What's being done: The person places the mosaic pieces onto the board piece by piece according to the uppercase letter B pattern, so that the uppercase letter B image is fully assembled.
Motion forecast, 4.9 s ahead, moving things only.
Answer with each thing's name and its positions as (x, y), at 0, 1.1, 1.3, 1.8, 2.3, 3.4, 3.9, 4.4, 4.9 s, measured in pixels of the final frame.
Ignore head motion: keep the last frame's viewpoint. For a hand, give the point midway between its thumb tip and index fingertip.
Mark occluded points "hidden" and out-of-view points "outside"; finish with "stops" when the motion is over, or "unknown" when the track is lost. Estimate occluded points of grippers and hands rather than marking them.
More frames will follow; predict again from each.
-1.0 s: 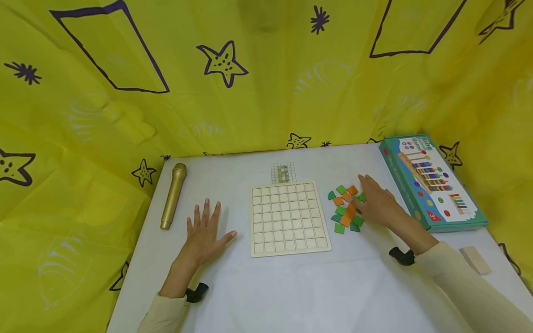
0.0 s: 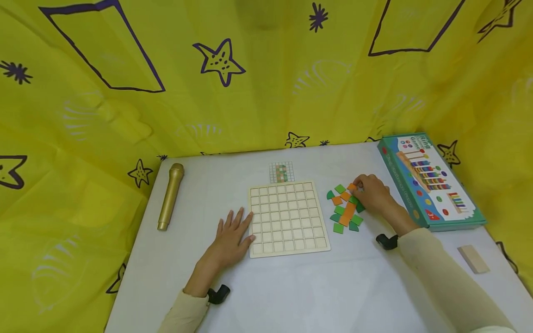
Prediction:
orange square tile: (351, 187) (312, 183) (292, 189) (274, 198) stops
light green square tile: (340, 189) (340, 189) (340, 189) (340, 189) (340, 189) (339, 187) (333, 183) (333, 183) (314, 185)
right hand: (358, 188) (317, 182) (297, 188) (277, 199) (276, 200) (346, 188) (337, 183) (338, 184) (319, 184)

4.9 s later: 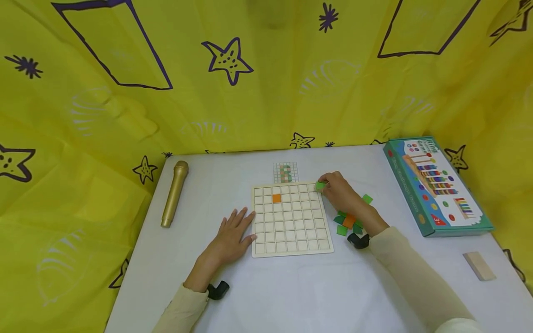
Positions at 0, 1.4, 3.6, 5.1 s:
light green square tile: (319, 186) (286, 197) stops
right hand: (324, 185) (316, 199) (383, 217) (380, 212)

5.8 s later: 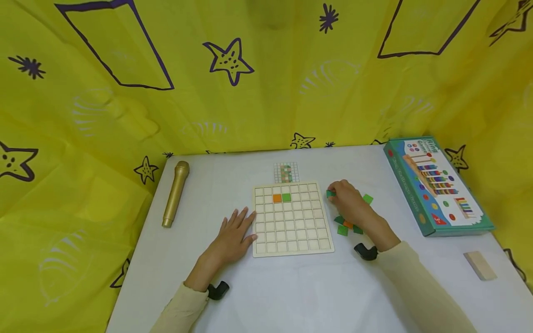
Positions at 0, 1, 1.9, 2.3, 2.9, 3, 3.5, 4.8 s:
dark green quarter-circle tile: (331, 193) (296, 196) stops
light green square tile: (368, 199) (368, 199) (368, 199) (368, 199) (363, 195) (361, 193) (320, 193) (278, 207)
right hand: (333, 195) (297, 198) (334, 194) (373, 200) (369, 195) (367, 194) (325, 193) (287, 209)

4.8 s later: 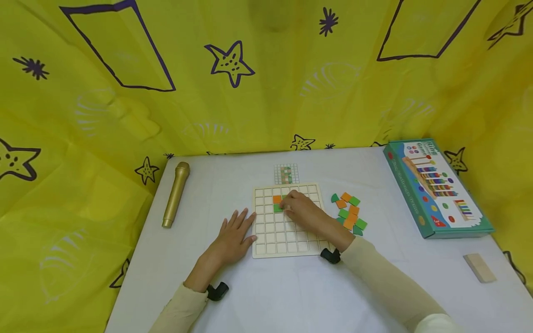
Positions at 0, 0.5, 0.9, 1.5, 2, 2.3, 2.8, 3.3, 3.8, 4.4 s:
orange square tile: (346, 197) (345, 196) (344, 195) (339, 190) (334, 189) (317, 196) (300, 207) stops
right hand: (287, 210) (341, 192) (351, 197) (344, 191) (338, 188) (320, 195) (303, 208) (300, 208) (322, 204) (343, 204)

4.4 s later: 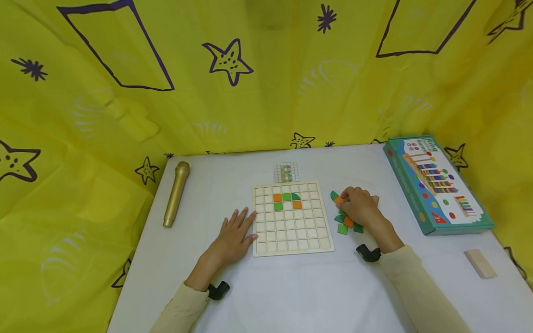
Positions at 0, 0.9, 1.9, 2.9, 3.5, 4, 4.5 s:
orange square tile: (339, 201) (320, 197) (279, 215) stops
light green square tile: (356, 196) (356, 196) (356, 196) hidden (351, 194) (346, 193) (310, 206)
right hand: (343, 201) (323, 198) (282, 220) (331, 193) (355, 194) (350, 194) (314, 207)

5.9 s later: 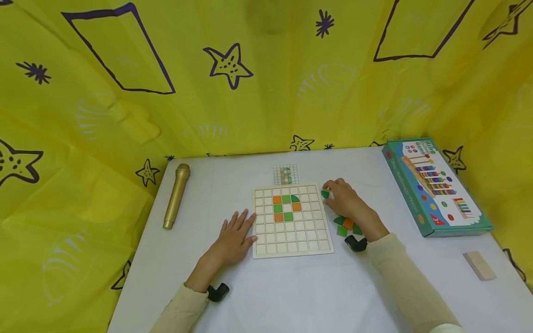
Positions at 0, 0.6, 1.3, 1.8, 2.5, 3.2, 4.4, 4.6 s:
dark green quarter-circle tile: (325, 193) (327, 195) (327, 194) (326, 197) (299, 216) stops
right hand: (326, 195) (331, 195) (330, 195) (328, 197) (301, 219) (302, 217) (341, 210) (340, 209)

